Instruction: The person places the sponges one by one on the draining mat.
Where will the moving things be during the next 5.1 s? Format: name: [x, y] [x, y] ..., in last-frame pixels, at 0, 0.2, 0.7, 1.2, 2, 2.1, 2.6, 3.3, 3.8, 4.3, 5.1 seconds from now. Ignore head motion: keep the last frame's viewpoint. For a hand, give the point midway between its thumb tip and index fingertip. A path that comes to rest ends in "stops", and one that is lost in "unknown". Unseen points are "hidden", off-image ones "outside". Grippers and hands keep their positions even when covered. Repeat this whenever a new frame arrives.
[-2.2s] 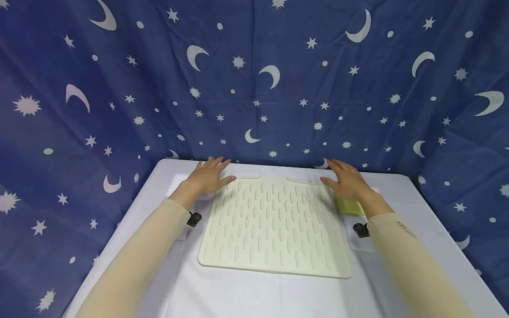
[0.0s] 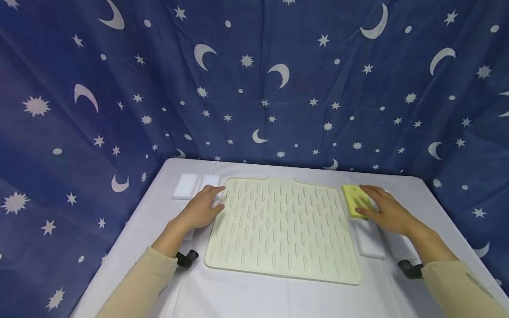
white rectangular sponge: [369, 239] [369, 239] [369, 239] [369, 239] [369, 239] [369, 239] [369, 236] [364, 222] [353, 212] [348, 207] [335, 201]
left hand: [224, 196] [224, 199] [222, 204] [219, 207] stops
right hand: [356, 198] [358, 202] [361, 221] [361, 232] [362, 237] [361, 237] [361, 235] [357, 221] [347, 211] [341, 206] [329, 200]

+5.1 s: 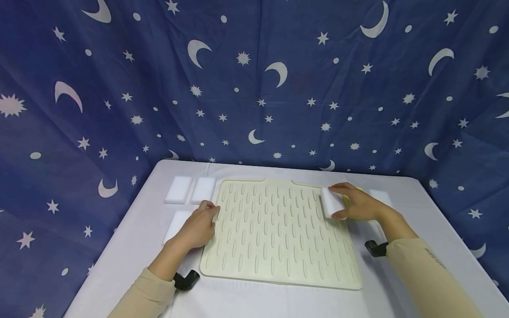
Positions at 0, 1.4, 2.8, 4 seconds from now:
right hand: [328, 202] [322, 201] [325, 200] [342, 201]

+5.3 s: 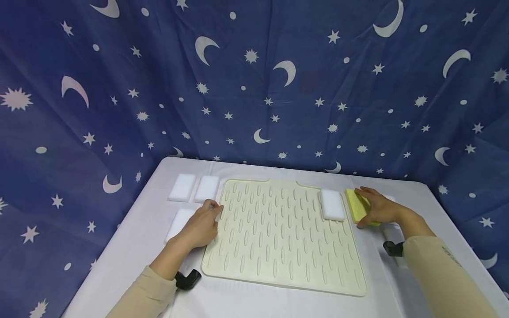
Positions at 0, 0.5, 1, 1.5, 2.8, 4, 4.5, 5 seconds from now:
yellow sponge: [359, 207] [358, 206] [358, 206] [359, 207] [359, 217] [350, 233] [343, 240] [339, 243]
right hand: [354, 207] [353, 207] [351, 206] [352, 205] [351, 216] [341, 233] [335, 239] [331, 244]

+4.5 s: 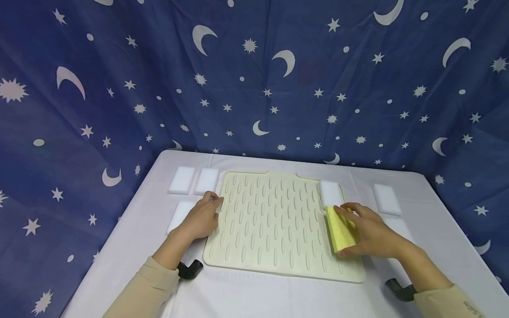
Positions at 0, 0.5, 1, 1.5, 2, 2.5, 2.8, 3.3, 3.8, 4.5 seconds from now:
right hand: [335, 230] [330, 234] [329, 235] [327, 234] [329, 234] [341, 228] [352, 223] [367, 221] [377, 226] [389, 234]

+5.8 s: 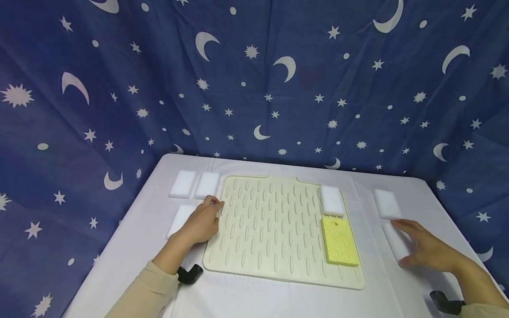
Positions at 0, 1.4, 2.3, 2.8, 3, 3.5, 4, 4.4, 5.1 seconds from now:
white rectangular sponge: [399, 242] [382, 226] [357, 213] [345, 208] [341, 205] [332, 202] [323, 199] [317, 197] [311, 197]
right hand: [393, 241] [371, 226] [346, 212] [336, 205] [332, 204] [323, 200] [315, 196] [310, 195] [305, 195]

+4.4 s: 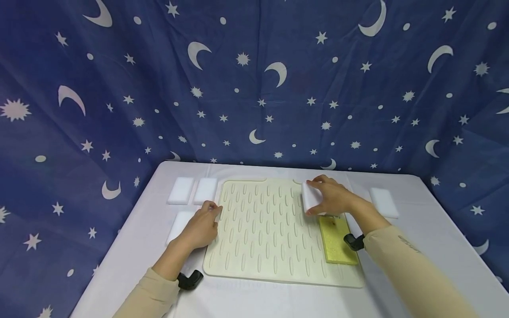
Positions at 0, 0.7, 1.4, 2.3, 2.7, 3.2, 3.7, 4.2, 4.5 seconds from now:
right hand: [306, 196] [301, 196] [299, 196] [298, 198] [299, 197] [307, 195] [321, 193] [337, 191] [346, 191]

